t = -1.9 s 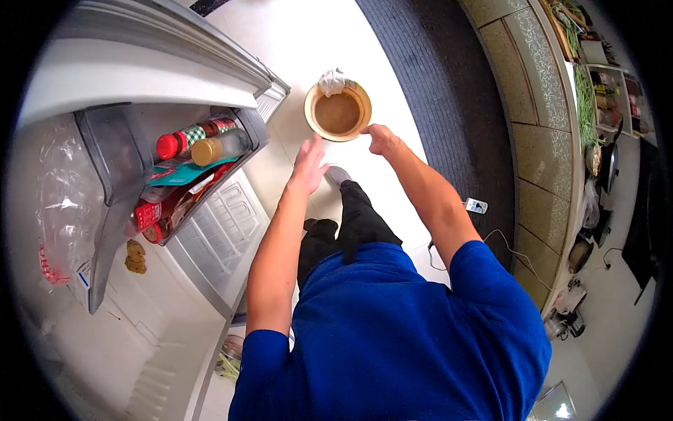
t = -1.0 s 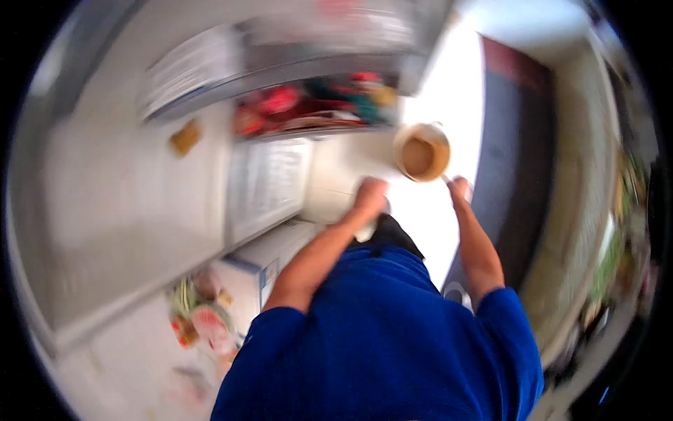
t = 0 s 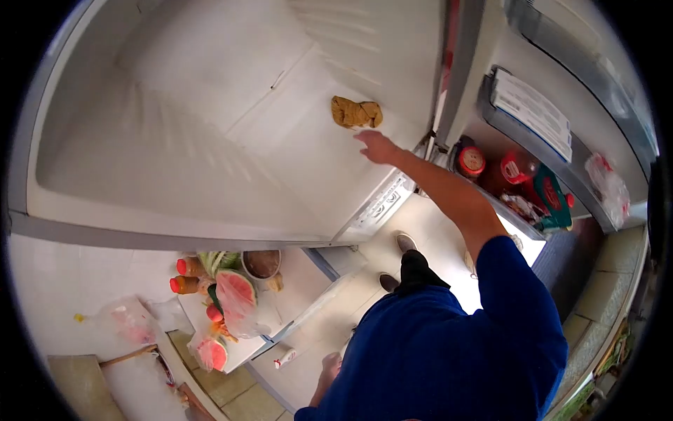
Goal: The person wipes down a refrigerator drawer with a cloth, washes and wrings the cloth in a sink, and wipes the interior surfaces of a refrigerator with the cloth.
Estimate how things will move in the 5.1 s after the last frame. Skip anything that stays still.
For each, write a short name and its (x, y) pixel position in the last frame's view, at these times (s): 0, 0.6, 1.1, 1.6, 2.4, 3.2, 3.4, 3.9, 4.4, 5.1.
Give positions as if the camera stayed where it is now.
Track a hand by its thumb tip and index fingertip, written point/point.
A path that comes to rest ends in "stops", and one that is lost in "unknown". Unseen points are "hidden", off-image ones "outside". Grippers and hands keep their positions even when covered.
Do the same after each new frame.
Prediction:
mustard-yellow cloth: (355, 113) (291, 120) (104, 92) (92, 97) (73, 118) (152, 212) (146, 176) (129, 81) (142, 88) (142, 50)
left hand: (341, 355)/(340, 357) (281, 317)/(270, 311) unknown
right hand: (362, 150)/(357, 137) (292, 114)/(294, 113) (102, 109)/(97, 91) (89, 83)/(73, 102) (81, 121)/(76, 108) (157, 237)/(124, 183) (154, 191)/(124, 136) (135, 90)/(129, 88) (146, 87)/(133, 77) (143, 53)/(135, 45)

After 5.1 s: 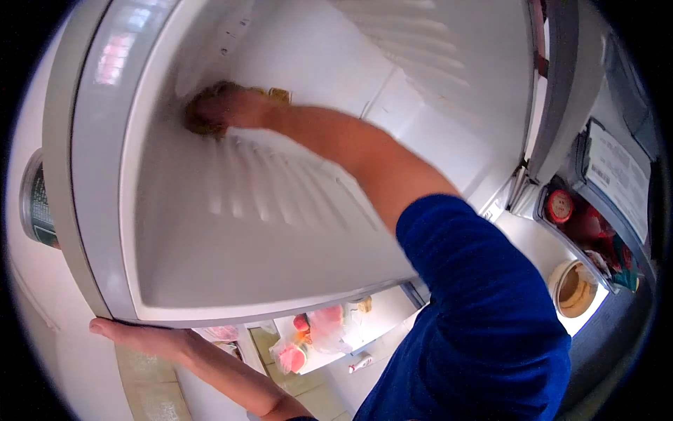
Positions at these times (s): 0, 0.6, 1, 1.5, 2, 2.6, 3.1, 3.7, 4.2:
mustard-yellow cloth: (210, 107) (270, 46) (287, 33) (325, 32) (306, 62) (312, 31) (289, 75) (327, 36) (211, 102)
left hand: (92, 326)/(93, 294) (92, 327)/(94, 294) (89, 323)/(94, 294) (92, 330)/(95, 289) (92, 332)/(93, 291) (93, 331)/(93, 283) (93, 329)/(94, 272) (94, 330)/(93, 280) (96, 330)/(92, 273)
right hand: (212, 112)/(200, 104) (235, 57)/(236, 41) (285, 11)/outside (324, 25)/(317, 21) (217, 75)/(216, 85) outside (228, 6)/(197, 29) outside (220, 71)/(182, 69)

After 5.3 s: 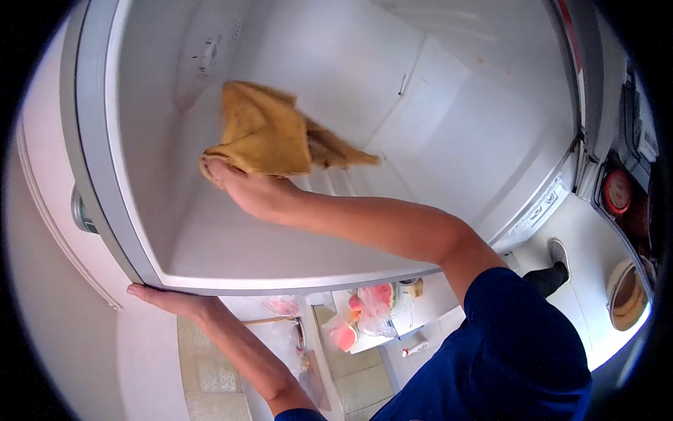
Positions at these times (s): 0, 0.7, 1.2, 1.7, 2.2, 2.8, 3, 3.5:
mustard-yellow cloth: (268, 135) (257, 111) (258, 70) (260, 91) (294, 32) (245, 72) (195, 167) (270, 158)
right hand: (210, 167)/(219, 180) (209, 143)/(202, 131) (204, 121)/(203, 117) (200, 131)/(205, 126) (236, 31)/(236, 44) (235, 51)/(224, 55) (174, 135)/(165, 134) (172, 123)/(154, 117)

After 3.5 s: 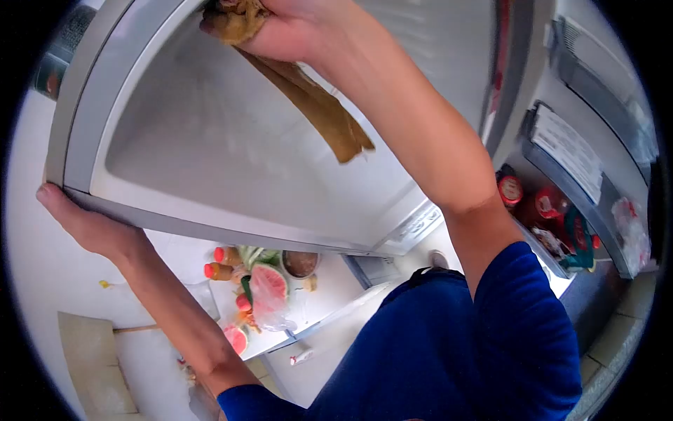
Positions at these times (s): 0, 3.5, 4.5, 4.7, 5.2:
mustard-yellow cloth: (284, 79) hidden (272, 91) (267, 89) (263, 93)

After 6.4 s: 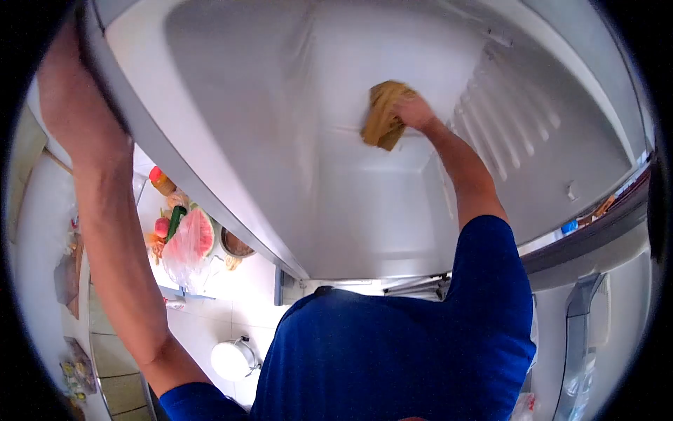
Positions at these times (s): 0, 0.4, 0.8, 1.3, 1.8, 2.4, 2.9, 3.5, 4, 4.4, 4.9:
mustard-yellow cloth: (385, 113) (402, 136) (385, 157) (414, 154) (375, 195) (395, 194) (330, 209) (406, 228) (331, 248) (367, 195) (340, 193)
right hand: (394, 116)/(390, 110) (390, 143)/(401, 136) (365, 184)/(370, 171) (422, 152)/(424, 142) (358, 200)/(372, 185) (398, 185)/(411, 176) (336, 220)/(331, 211) (405, 233)/(416, 227) (319, 262)/(325, 249) (359, 204)/(356, 204) (326, 202)/(322, 185)

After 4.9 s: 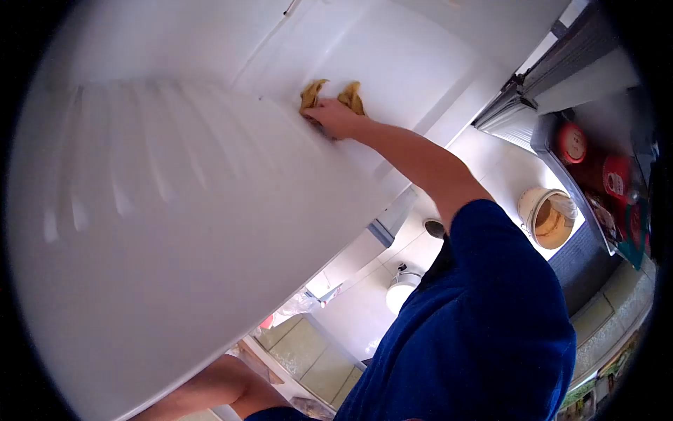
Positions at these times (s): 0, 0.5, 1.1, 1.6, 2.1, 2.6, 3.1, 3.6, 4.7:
mustard-yellow cloth: (328, 100) (331, 153) (314, 134) (295, 115) (331, 145) (300, 50) (321, 50) (317, 55) (321, 13)
left hand: (121, 378)/(101, 350) (107, 406)/(85, 375) unknown
right hand: (326, 123)/(305, 115) (318, 148)/(309, 139) (304, 137)/(306, 128) (262, 103)/(273, 96) (311, 138)/(314, 132) (262, 58)/(258, 48) (296, 24)/(287, 17) (293, 29)/(287, 22) (314, 6)/(298, 6)

